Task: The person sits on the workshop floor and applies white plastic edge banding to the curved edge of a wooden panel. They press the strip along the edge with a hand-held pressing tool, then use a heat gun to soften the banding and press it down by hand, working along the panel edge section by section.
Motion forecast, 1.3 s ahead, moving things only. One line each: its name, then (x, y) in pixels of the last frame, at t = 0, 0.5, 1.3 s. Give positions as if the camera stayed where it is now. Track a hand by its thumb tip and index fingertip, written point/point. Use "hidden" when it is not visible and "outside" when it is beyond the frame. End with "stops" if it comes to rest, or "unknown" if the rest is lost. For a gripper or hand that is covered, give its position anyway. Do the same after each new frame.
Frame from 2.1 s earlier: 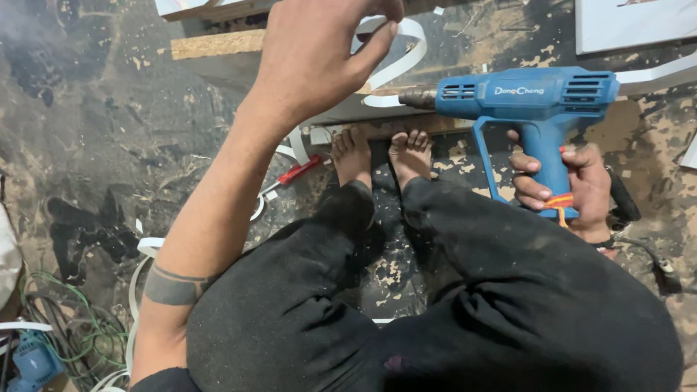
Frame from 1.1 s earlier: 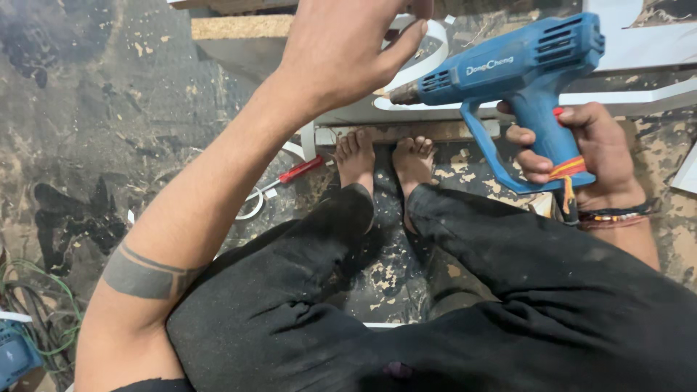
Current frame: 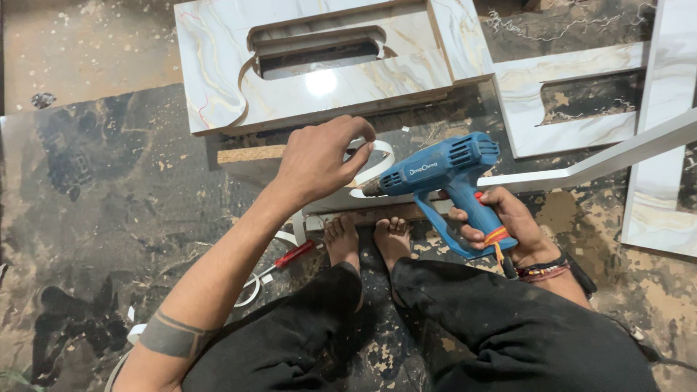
blue heat gun: (446, 175) (450, 176) (462, 178)
right hand: (483, 198)/(450, 198) (486, 200)/(450, 199) (500, 203)/(456, 201)

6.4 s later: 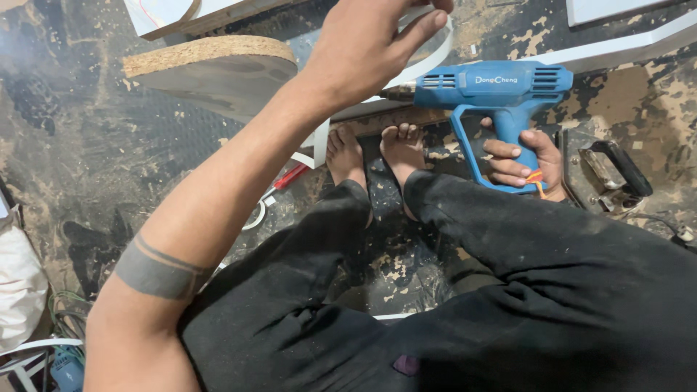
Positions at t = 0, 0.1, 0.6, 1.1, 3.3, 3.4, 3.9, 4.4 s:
left hand: (440, 22)/(439, 10) (447, 18)/(445, 4) (449, 11)/outside (454, 13)/outside (453, 8)/outside stops

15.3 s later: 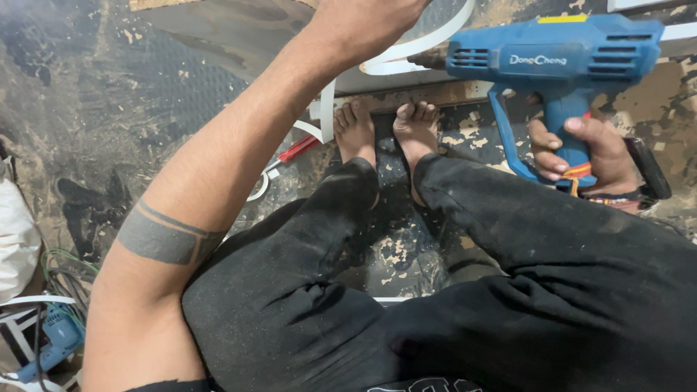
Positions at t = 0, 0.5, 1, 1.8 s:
blue heat gun: (553, 74) (528, 69) (572, 169) (481, 165)
white edge banding strip: hidden hidden (425, 40) (441, 27)
right hand: (572, 125)/(536, 112) (561, 104)/(516, 89) (569, 222)/(570, 188) (409, 76)/(408, 62)

